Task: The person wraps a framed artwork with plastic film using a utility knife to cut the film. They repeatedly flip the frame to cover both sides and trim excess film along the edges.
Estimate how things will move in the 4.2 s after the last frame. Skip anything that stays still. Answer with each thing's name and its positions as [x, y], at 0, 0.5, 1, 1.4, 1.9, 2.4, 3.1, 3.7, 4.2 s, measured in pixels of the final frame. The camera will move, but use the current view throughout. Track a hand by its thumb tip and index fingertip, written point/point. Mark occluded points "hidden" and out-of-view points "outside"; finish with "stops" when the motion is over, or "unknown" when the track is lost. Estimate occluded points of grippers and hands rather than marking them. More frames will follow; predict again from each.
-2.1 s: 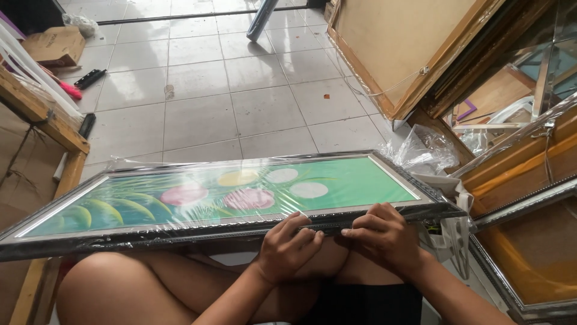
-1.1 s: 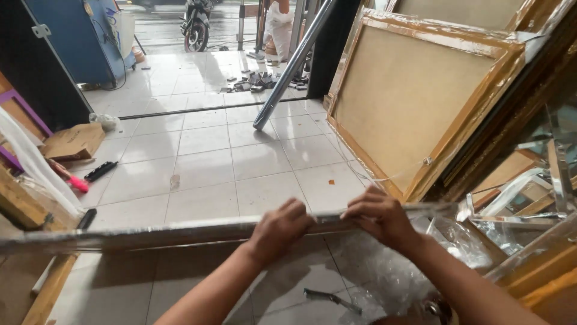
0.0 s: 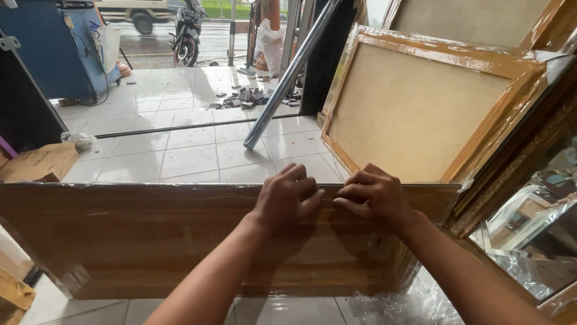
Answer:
silver hand tool with blue tip: hidden hidden hidden hidden hidden hidden outside [364, 304] [371, 211]
left hand: [321, 193]/[306, 194] [321, 190]/[321, 184] [323, 184]/[321, 182] [323, 183]/[320, 183] [328, 176]/[317, 173] [326, 181]/[315, 189] [329, 182]/[308, 194] [330, 188]/[322, 192] [331, 192]/[323, 195]
right hand: [336, 197]/[343, 197] [335, 192]/[335, 182] [335, 188]/[332, 184] [338, 187]/[335, 182] [339, 187]/[332, 184] [342, 205]/[335, 195] outside [366, 257]/[357, 274] [351, 207]/[357, 201]

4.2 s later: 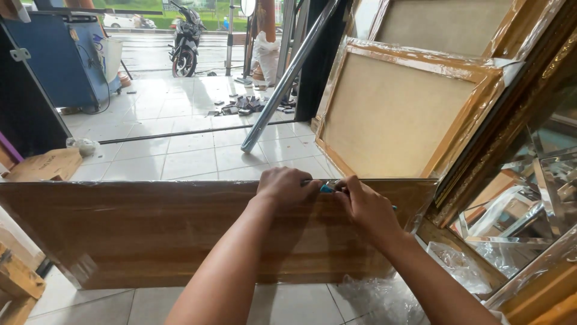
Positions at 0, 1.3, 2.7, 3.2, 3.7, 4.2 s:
silver hand tool with blue tip: [353, 196] [352, 197] [355, 197] [354, 212] [345, 244] [350, 195]
right hand: [336, 194]/[342, 189] [333, 194]/[334, 189] [332, 193]/[344, 189] [342, 203]/[349, 195] [351, 201]/[348, 219] [338, 188]/[338, 185]

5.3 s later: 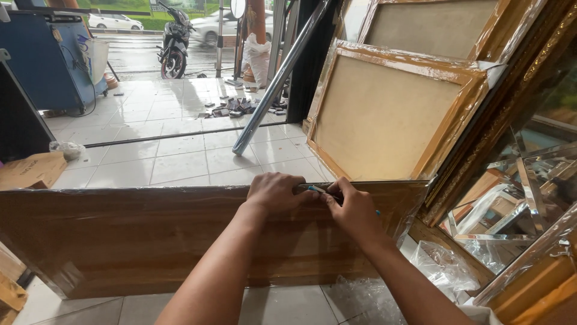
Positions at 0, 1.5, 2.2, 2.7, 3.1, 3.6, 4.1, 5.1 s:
plastic-wrapped framed flower painting: [215, 237] [202, 267] [215, 286] [220, 276] [240, 265] [255, 255] [256, 252] [191, 195]
silver hand tool with blue tip: [343, 200] [332, 271] [326, 312] [301, 320] [298, 312] [313, 290] hidden hidden
left hand: [313, 192]/[300, 194] [134, 283]/[147, 279] outside outside [187, 319]/[194, 313] outside outside outside
right hand: [324, 198]/[328, 192] [337, 246]/[325, 241] [330, 294]/[331, 296] [292, 288]/[286, 294] [297, 277]/[296, 279] [301, 280]/[309, 278] [282, 291]/[280, 302] [239, 155]/[238, 166]

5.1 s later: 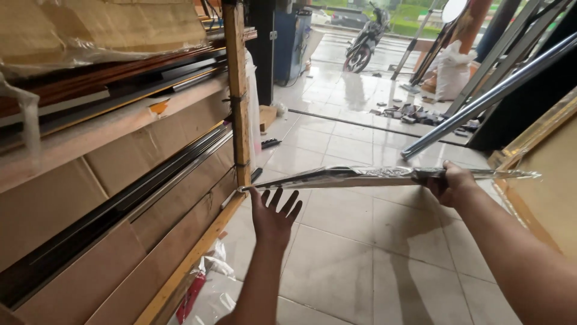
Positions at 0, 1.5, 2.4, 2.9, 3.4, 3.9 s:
plastic-wrapped framed flower painting: [379, 176] [419, 219] [462, 246] [388, 241] [401, 254] [423, 261]
left hand: [249, 187]/[268, 188] [336, 254]/[348, 257] [377, 216]/[377, 222] [368, 231]/[363, 231] [410, 282]/[415, 288] [355, 268]/[350, 268]
right hand: [443, 159]/[437, 169] [449, 295]/[445, 299] outside outside [424, 302]/[406, 288] [449, 278]/[440, 278]

